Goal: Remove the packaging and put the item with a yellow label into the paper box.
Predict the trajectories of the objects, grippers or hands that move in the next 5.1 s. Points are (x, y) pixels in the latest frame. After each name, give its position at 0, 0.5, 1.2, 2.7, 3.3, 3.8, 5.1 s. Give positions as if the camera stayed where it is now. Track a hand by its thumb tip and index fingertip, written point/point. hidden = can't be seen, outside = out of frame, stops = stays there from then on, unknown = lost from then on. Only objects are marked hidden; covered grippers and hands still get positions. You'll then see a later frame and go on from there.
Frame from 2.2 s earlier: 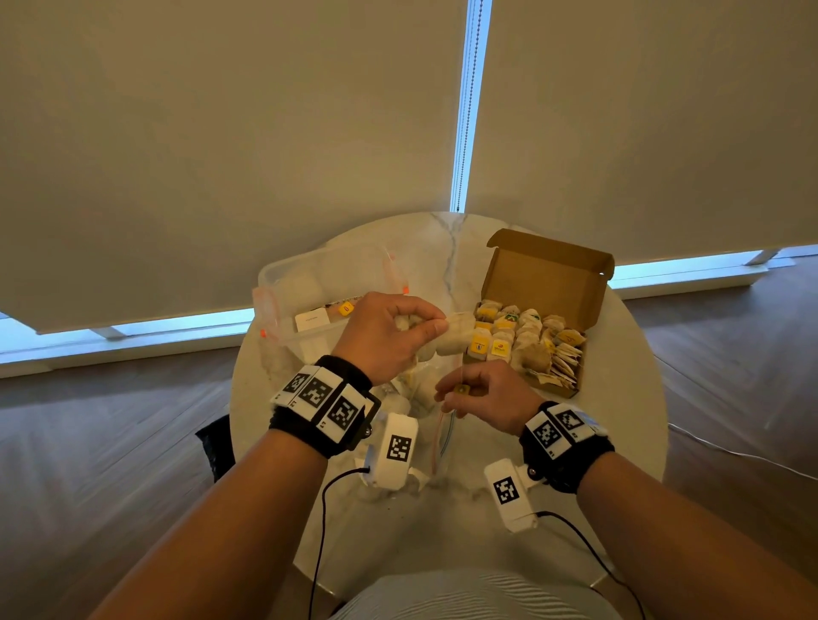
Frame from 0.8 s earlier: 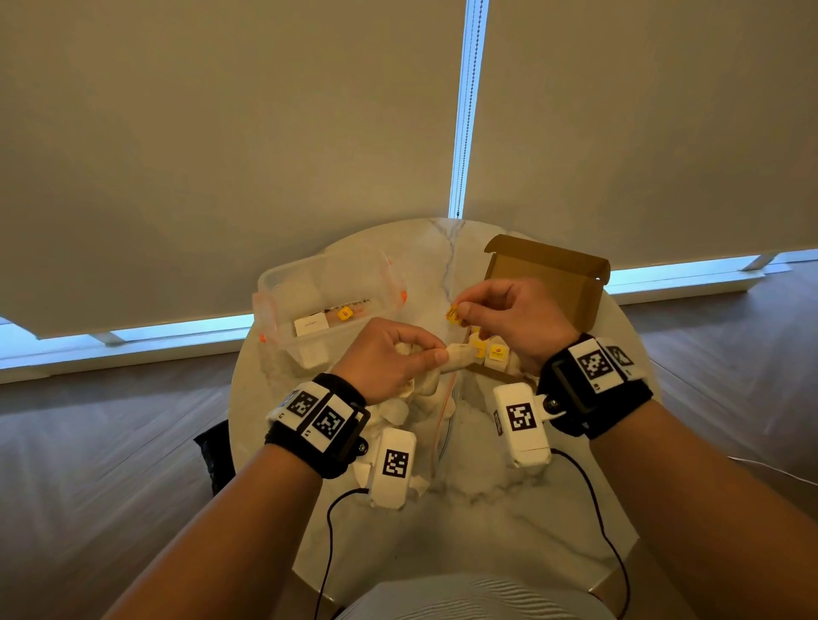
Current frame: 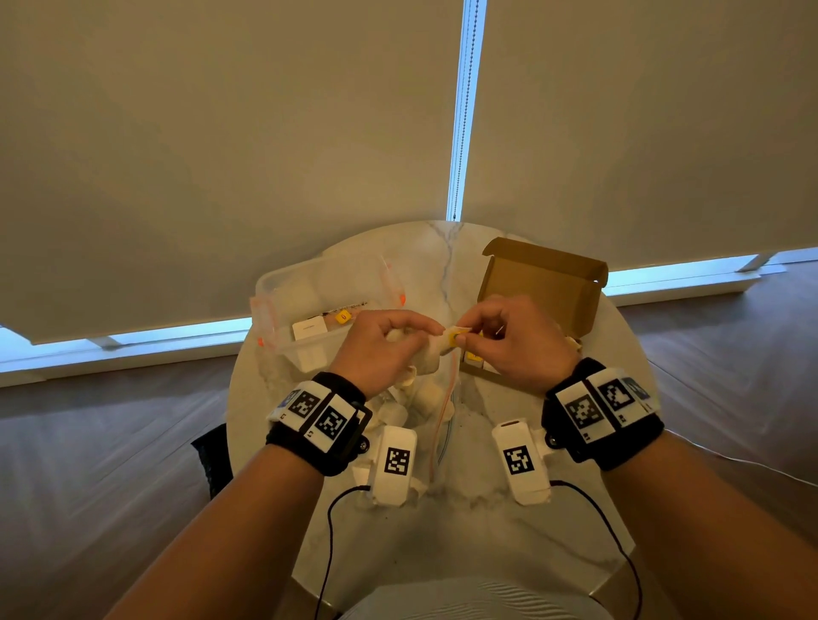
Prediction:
tea bag with yellow tag: (441, 344) (441, 347) (542, 320) hidden hidden hidden hidden
tea bag with yellow tag: hidden (409, 328) (418, 328) (416, 330) (396, 329) (425, 351) (433, 337)
left hand: (423, 332)/(439, 329) (432, 338)/(434, 318) (436, 329)/(438, 323) (413, 322)/(431, 323) (395, 323)/(405, 324) (406, 319)/(432, 337) (437, 335)/(438, 331)
right hand: (453, 335)/(449, 336) (442, 341)/(436, 308) (549, 316)/(553, 309) (425, 351)/(434, 340) (436, 343)/(433, 342) (425, 328)/(423, 320) (440, 334)/(436, 311)

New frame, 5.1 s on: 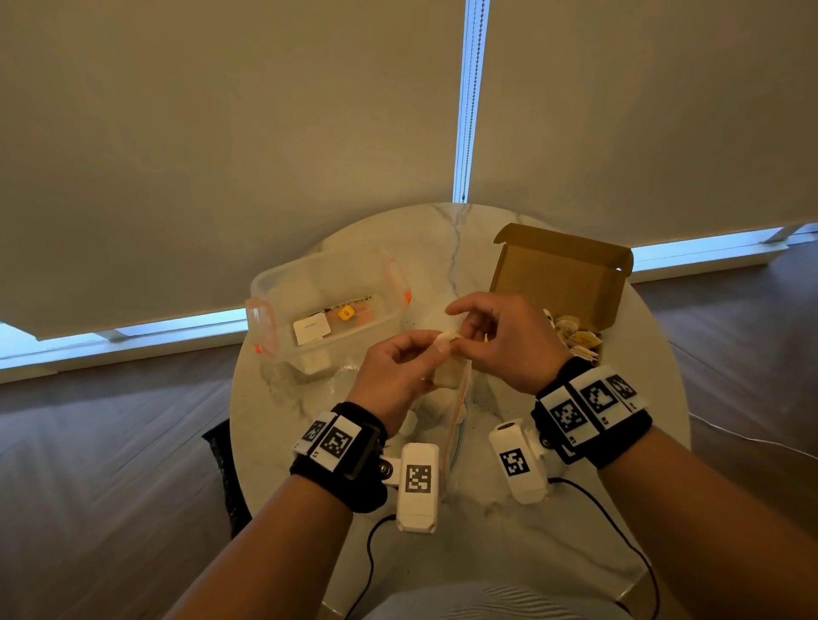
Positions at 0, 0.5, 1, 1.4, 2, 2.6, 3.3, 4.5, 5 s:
tea bag with yellow tag: (442, 348) (446, 343) (448, 350) (512, 287) (503, 346) hidden hidden hidden hidden
clear zip bag: (415, 415) (415, 415) (415, 415) (415, 415) (415, 415) (392, 438) (389, 449) (389, 425) (403, 422)
left hand: (447, 346)/(448, 340) (452, 362)/(450, 353) (439, 342)/(454, 341) (404, 352)/(418, 348) (329, 363)/(338, 357) (344, 412)/(342, 416) (335, 390)/(351, 368) (434, 444)/(445, 412) (406, 423)/(417, 420)
right hand: (449, 345)/(445, 319) (453, 344)/(449, 329) (454, 332)/(449, 328) (519, 279)/(519, 276) (496, 317)/(498, 314) (445, 362)/(448, 371) (458, 409)/(462, 421) (438, 377)/(440, 385) (431, 431)/(413, 410)

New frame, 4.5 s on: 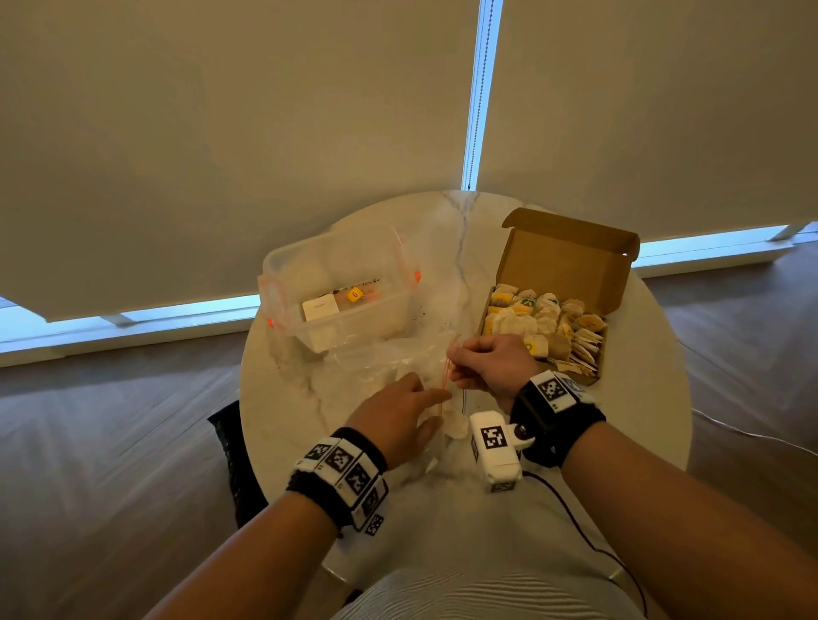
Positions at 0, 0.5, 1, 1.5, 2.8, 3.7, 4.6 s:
clear zip bag: (399, 396) (412, 396) (407, 401) (410, 402) (422, 400) stops
bunch of tea bags: hidden hidden hidden (439, 387) (435, 359) (421, 367) (392, 352)
tea bag with yellow tag: hidden hidden hidden hidden hidden (473, 329) (439, 333)
left hand: (442, 415)/(453, 385) (415, 397)/(425, 393) (411, 394)/(418, 391) (398, 390)/(406, 387) (451, 342)/(451, 335) (428, 330)/(433, 337) (393, 320)/(400, 331)
right hand: (448, 350)/(449, 358) (438, 407)/(420, 386) (435, 414)/(418, 393) (447, 396)/(431, 379) (444, 359)/(434, 337) (485, 321)/(485, 312) (455, 331)/(455, 328)

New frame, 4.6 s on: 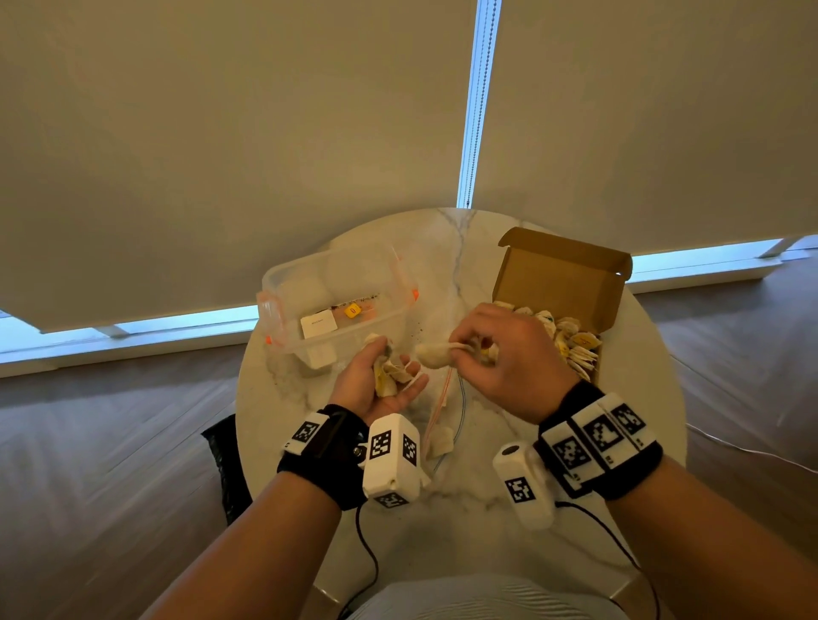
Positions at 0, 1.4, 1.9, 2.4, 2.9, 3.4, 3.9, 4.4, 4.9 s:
bunch of tea bags: (389, 371) (405, 358) (413, 366) (415, 362) (425, 368) (418, 361) stops
tea bag with yellow tag: (436, 354) (499, 315) (554, 324) (535, 340) (506, 335) (534, 336) hidden hidden hidden
tea bag with yellow tag: hidden hidden hidden hidden hidden hidden (443, 355) (469, 324) (455, 344)
left hand: (390, 339)/(397, 350) (437, 348)/(429, 349) (441, 358)/(438, 359) (443, 357)/(438, 357) (428, 326)/(441, 343) (415, 324)/(432, 336) (416, 334)/(434, 345) (422, 348)/(438, 342) (431, 341)/(438, 341)
right hand: (451, 352)/(451, 349) (500, 307)/(497, 284) (560, 312)/(562, 307) (543, 321)/(540, 317) (509, 356)/(503, 348) (422, 378)/(427, 367) (458, 346)/(454, 348) (478, 316)/(463, 311) (466, 347)/(462, 343)

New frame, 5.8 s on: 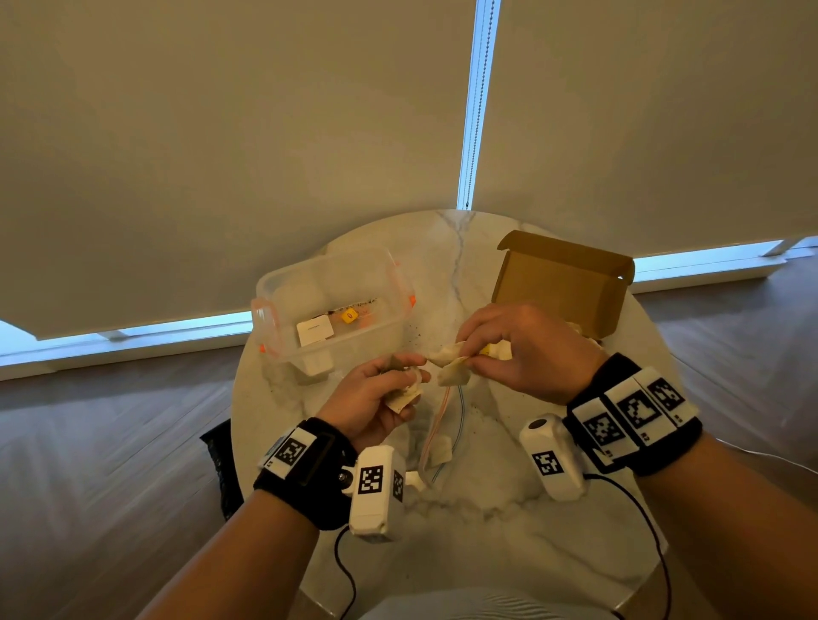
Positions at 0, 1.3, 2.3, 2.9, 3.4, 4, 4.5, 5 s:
bunch of tea bags: (405, 392) (419, 372) (425, 368) (439, 372) (423, 370) (429, 388) (426, 392) (422, 390)
tea bag with yellow tag: (451, 366) (455, 358) (556, 340) (558, 351) stops
tea bag with yellow tag: hidden hidden hidden hidden hidden (432, 354) (440, 367) (440, 369)
left hand: (416, 377)/(425, 364) (455, 374)/(453, 376) (456, 364)/(456, 367) (442, 331)/(460, 348) (415, 342)/(441, 339) (430, 378)/(442, 346) (434, 389)/(447, 352) (437, 378)/(449, 353)
right hand: (462, 363)/(456, 359) (454, 353)/(446, 336) (558, 348)/(554, 339) (558, 358)/(552, 356) (423, 357)/(435, 354) (446, 364)/(432, 362) (446, 361)/(433, 350) (433, 388)/(425, 365)

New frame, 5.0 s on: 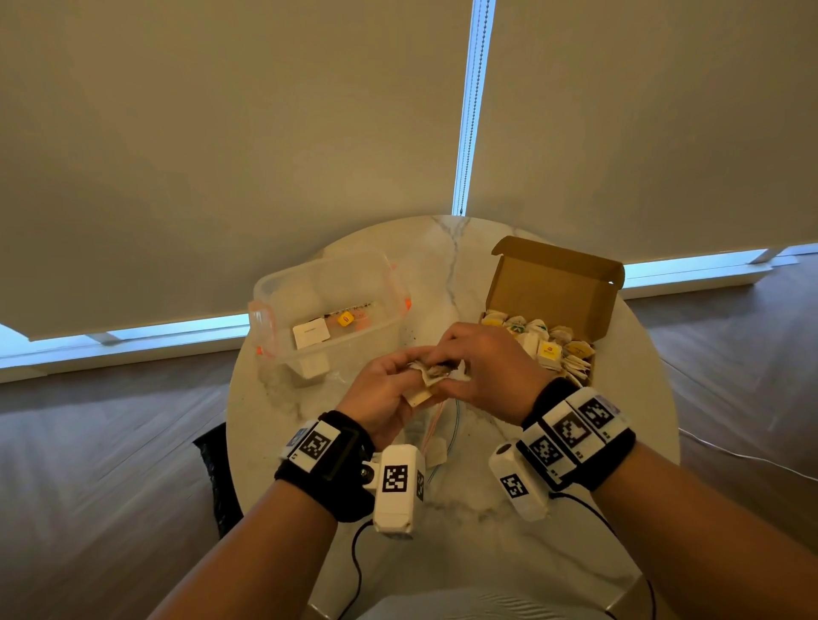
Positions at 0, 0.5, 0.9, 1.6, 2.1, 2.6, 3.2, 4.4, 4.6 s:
bunch of tea bags: (418, 391) (405, 383) hidden hidden hidden (421, 364) (448, 365) (427, 367) (434, 376)
tea bag with yellow tag: (436, 371) (442, 359) (442, 355) (449, 365) (453, 365) (501, 361) (544, 363) (554, 352) (554, 352)
left hand: (433, 379)/(444, 354) (423, 369)/(447, 343) (443, 361)/(453, 356) (441, 383)/(445, 367) (452, 375)/(456, 358) (425, 378)/(446, 340) (453, 373)/(457, 341) (406, 323)/(446, 352) (414, 325)/(454, 359)
right hand: (429, 388)/(421, 366) (450, 351)/(443, 347) (456, 349)/(451, 343) (462, 354)/(453, 347) (460, 362)/(452, 349) (509, 357)/(509, 354) (542, 357)/(545, 356) (448, 373)/(428, 346) (437, 371)/(424, 347)

